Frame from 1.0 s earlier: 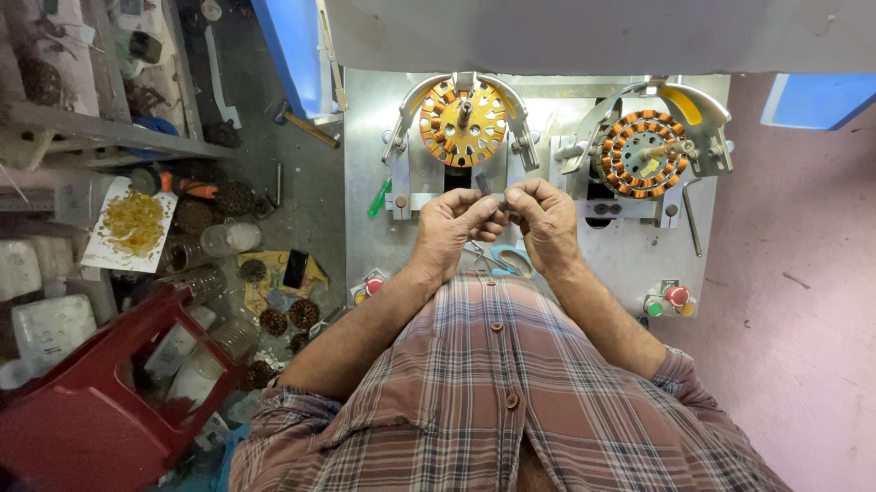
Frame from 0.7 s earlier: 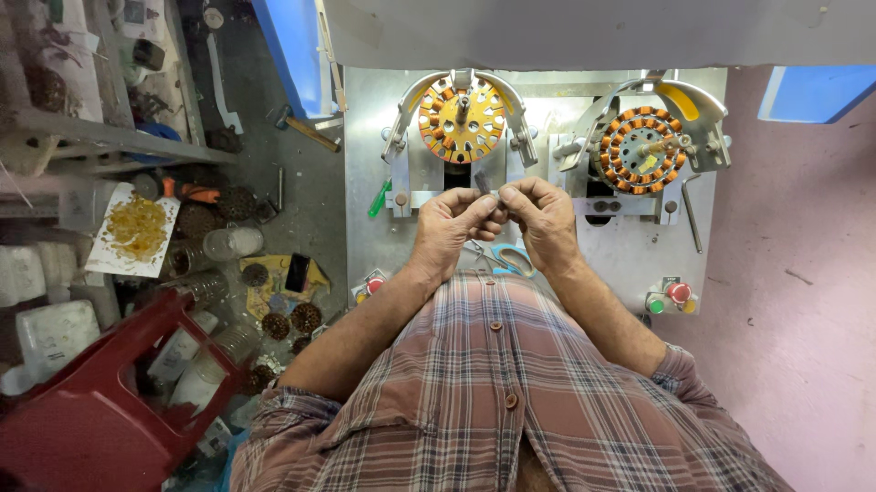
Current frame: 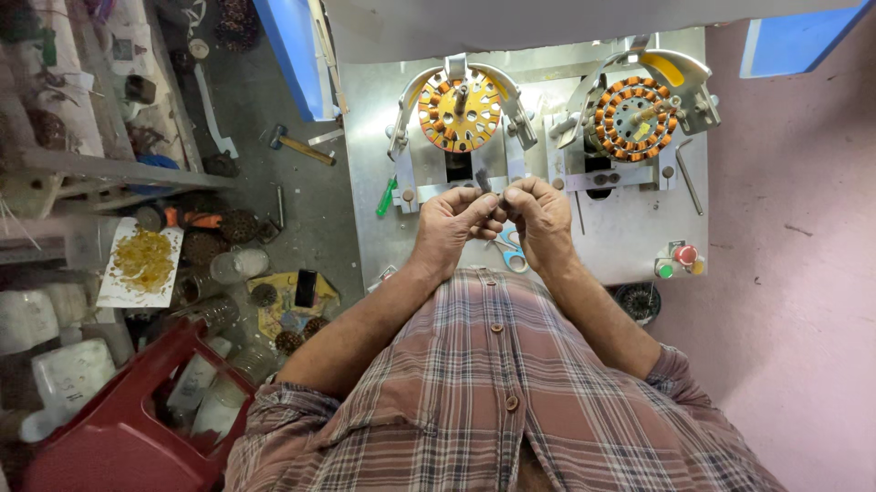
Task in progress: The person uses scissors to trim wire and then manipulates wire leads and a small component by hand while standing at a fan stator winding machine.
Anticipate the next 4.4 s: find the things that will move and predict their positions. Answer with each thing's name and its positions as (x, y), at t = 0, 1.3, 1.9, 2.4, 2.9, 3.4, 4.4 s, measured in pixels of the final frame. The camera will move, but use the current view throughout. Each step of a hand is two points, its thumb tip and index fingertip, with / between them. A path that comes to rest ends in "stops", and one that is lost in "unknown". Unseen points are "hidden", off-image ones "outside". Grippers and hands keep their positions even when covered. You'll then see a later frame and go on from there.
right hand: (511, 191)/(509, 196) (503, 183)/(497, 183) (516, 183)/(509, 185) (506, 173)/(503, 174) (509, 173)/(505, 177) (499, 173)/(495, 176) (498, 174)/(495, 178)

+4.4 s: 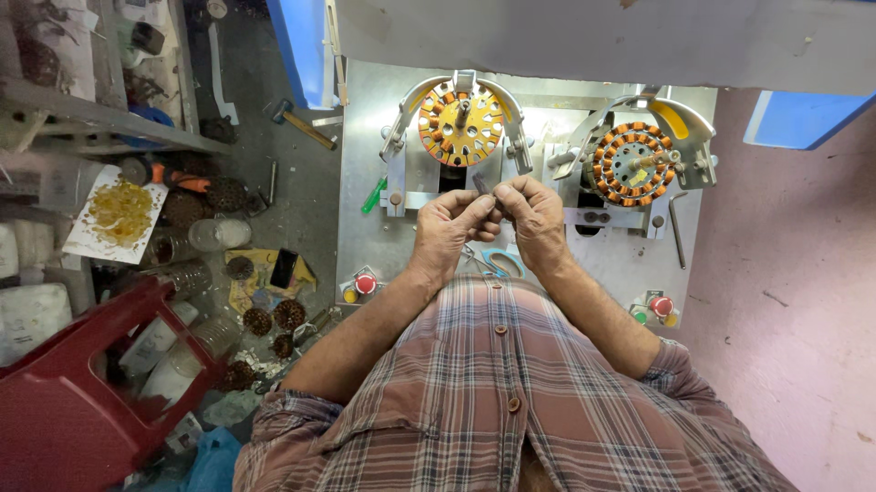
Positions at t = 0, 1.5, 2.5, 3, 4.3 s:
small dark grey strip: (483, 186) (474, 182) (467, 180) (467, 178) (330, 249)
left hand: (484, 201)/(491, 201) (477, 196)/(485, 198) (469, 193)/(476, 191) (471, 192)/(479, 188) (338, 228)/(333, 235)
right hand: (504, 191)/(500, 194) (502, 194)/(500, 196) (488, 189)/(483, 185) (486, 184)/(485, 184) (487, 194)/(487, 191)

